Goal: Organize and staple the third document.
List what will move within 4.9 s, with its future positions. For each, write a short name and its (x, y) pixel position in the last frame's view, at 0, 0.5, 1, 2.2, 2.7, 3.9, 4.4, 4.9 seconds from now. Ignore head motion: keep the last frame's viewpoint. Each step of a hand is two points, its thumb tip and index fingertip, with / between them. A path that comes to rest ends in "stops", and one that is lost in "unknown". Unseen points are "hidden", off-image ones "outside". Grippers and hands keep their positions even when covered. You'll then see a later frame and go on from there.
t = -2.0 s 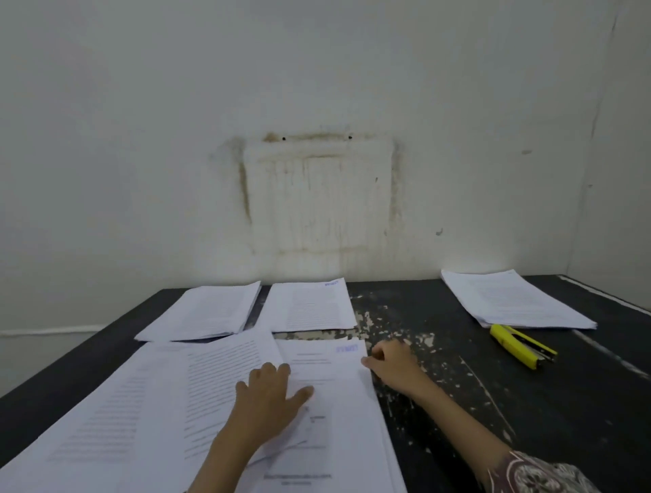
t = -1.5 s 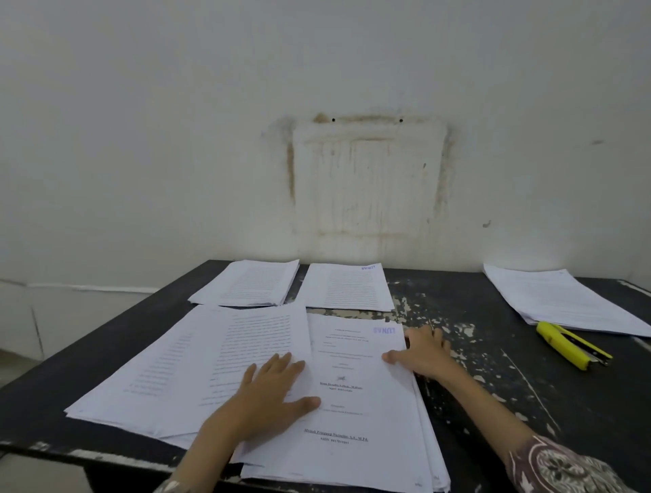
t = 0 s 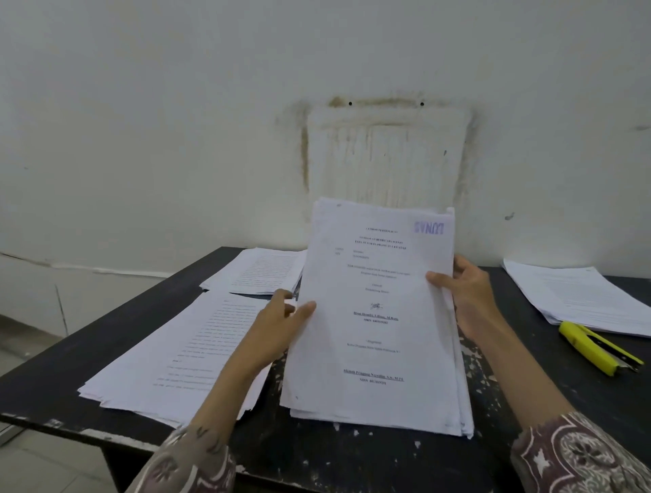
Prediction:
paper document with title page: (376, 315) (411, 279) (427, 256) (423, 319) (426, 342) (440, 350) (442, 353) (450, 361)
left hand: (315, 300)/(303, 297) (352, 264)/(354, 269) (370, 259)/(363, 277) (371, 275)/(365, 278) (370, 291)/(367, 292) (383, 290)/(391, 296) (385, 293)/(388, 300) (385, 294)/(396, 303)
right hand: (425, 274)/(429, 254) (470, 256)/(463, 252) (488, 253)/(482, 243) (471, 305)/(478, 305) (468, 306)/(464, 300) (385, 267)/(374, 272) (402, 269)/(394, 271) (529, 300)/(550, 298)

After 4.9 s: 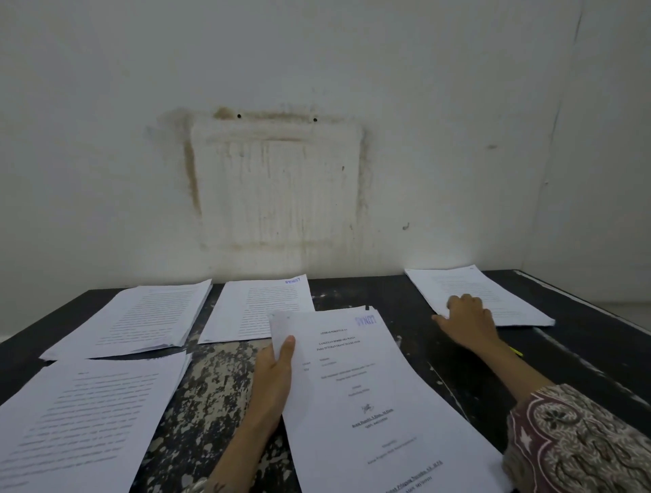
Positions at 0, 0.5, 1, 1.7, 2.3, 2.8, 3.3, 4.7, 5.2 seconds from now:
paper document with title page: (366, 401) (369, 403) (365, 403) (356, 397) (353, 397) (353, 399) (352, 398) (368, 411) (372, 418)
yellow stapler: (515, 352) (480, 342) (360, 300) (277, 292) (279, 292) (275, 295) (275, 296) (425, 343) (439, 354)
left hand: (292, 334)/(305, 343) (293, 335)/(307, 346) (293, 333)/(300, 336) (301, 332)/(316, 347) (295, 329)/(308, 351) (297, 328)/(314, 350) (297, 331)/(312, 350) (299, 337)/(305, 351) (317, 356)/(329, 329)
right hand: (432, 311)/(448, 305) (455, 327)/(475, 326) (349, 258)/(353, 285) (280, 262)/(284, 284) (277, 266)/(284, 295) (270, 271)/(281, 296) (269, 273)/(281, 298) (407, 336)/(428, 335) (366, 315)/(355, 341)

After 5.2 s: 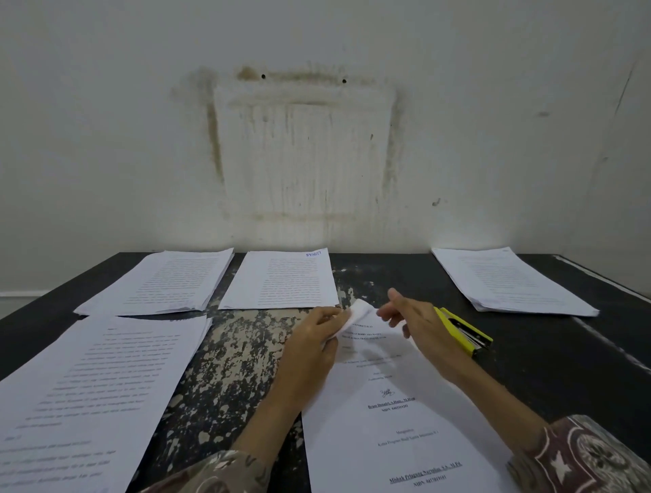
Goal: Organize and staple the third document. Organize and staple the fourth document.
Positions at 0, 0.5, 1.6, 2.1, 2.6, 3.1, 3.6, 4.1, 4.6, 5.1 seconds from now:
paper document with title page: (389, 396) (390, 401) (368, 318) (427, 255) (498, 273) (492, 284) (499, 282) stops
left hand: (334, 329)/(348, 304) (346, 336)/(347, 306) (318, 260)/(330, 263) (397, 241)/(392, 239) (468, 286)/(471, 288) (471, 292)/(462, 290) (413, 269)/(411, 276) (269, 295)/(265, 292) (259, 303)/(253, 292) (257, 303)/(253, 291)
right hand: (388, 292)/(375, 317) (372, 330)/(375, 337) (433, 300)/(422, 308) (523, 299)/(507, 292) (584, 299)/(575, 302) (573, 300)/(582, 304) (497, 262)/(497, 266) (349, 285)/(357, 297) (327, 293)/(331, 291) (320, 287)/(326, 280)

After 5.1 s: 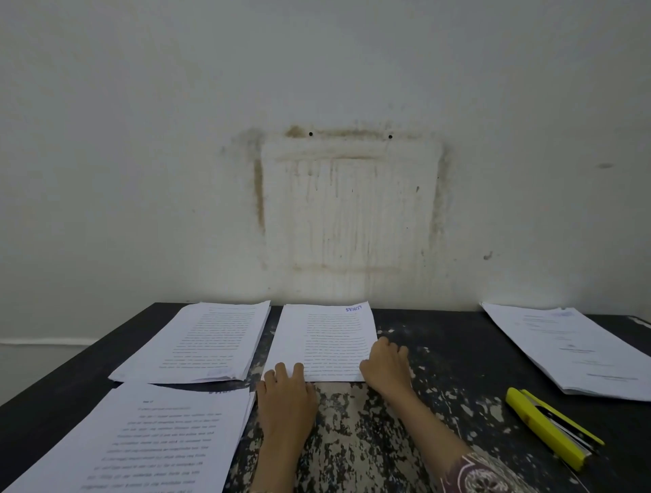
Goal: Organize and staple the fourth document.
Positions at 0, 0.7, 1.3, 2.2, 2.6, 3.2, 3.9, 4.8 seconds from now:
text document with purple stamp: (323, 342) (324, 338) (334, 327) (408, 325) (406, 324) (403, 322) (409, 377) (431, 436)
left hand: (304, 374)/(298, 357) (305, 372)/(299, 361) (288, 361)/(269, 346) (351, 344)/(353, 356) (352, 346)/(359, 360) (349, 347)/(358, 361) (361, 354)/(360, 345) (376, 370)/(376, 370)
right hand: (371, 355)/(375, 344) (367, 336)/(377, 327) (393, 342)/(384, 338) (478, 384)/(476, 372) (484, 373)/(471, 364) (488, 357)/(475, 349) (498, 375)/(494, 387) (425, 334)/(412, 313)

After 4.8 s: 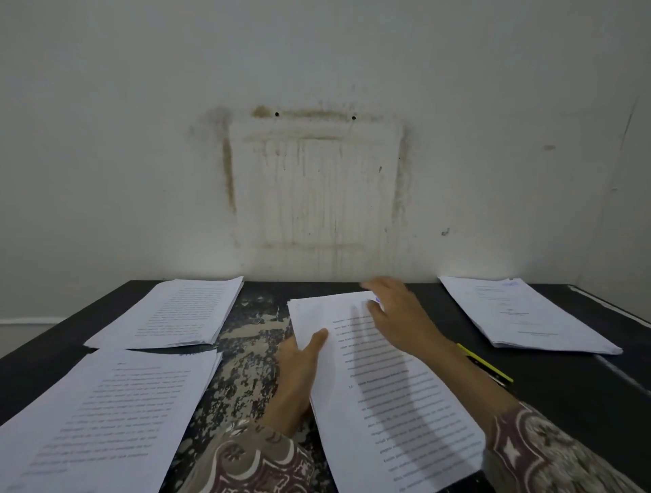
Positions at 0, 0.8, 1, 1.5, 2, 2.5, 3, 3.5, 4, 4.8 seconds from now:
text document with purple stamp: (381, 386) (378, 393) (376, 394) (380, 398) (377, 397) (376, 400) (376, 402) (377, 400) (376, 404) (393, 418)
left hand: (326, 327)/(327, 328) (324, 321)/(322, 323) (323, 319)/(327, 323) (330, 324)/(319, 325) (331, 327)/(327, 328) (308, 319)/(316, 338) (311, 320)/(311, 317) (310, 324)/(325, 331) (317, 317)/(323, 324) (327, 350)/(334, 359)
right hand: (369, 295)/(361, 279) (325, 301)/(314, 308) (321, 303)/(310, 308) (318, 307)/(309, 310) (323, 303)/(313, 307) (328, 306)/(323, 317) (329, 310)/(321, 312) (328, 310)/(315, 309) (330, 310)/(322, 316) (417, 317)/(421, 316)

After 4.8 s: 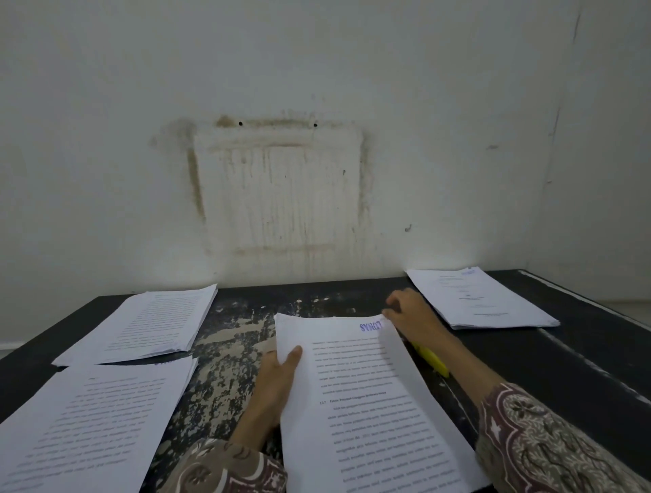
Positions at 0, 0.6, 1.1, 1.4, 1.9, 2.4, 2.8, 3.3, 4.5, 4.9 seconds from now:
text document with purple stamp: (363, 401) (364, 401) (358, 396) (350, 392) (354, 389) (354, 391) (354, 392) (355, 394) (371, 412) (375, 419)
yellow stapler: (431, 358) (432, 324) (349, 277) (315, 274) (287, 290) (285, 292) (287, 294) (289, 296) (424, 341) (433, 344)
left hand: (300, 345)/(306, 353) (299, 344)/(307, 344) (286, 329)/(300, 335) (285, 327)/(299, 330) (293, 327)/(310, 344) (294, 327)/(310, 340) (295, 330)/(310, 348) (296, 332)/(310, 350) (306, 345)/(323, 335) (339, 356)/(342, 324)
right hand: (383, 308)/(387, 307) (416, 310)/(437, 320) (341, 269)/(346, 274) (306, 264)/(315, 270) (280, 274)/(296, 292) (276, 274)/(289, 296) (280, 277)/(289, 298) (282, 281)/(292, 301) (405, 329)/(427, 326) (352, 327)/(348, 348)

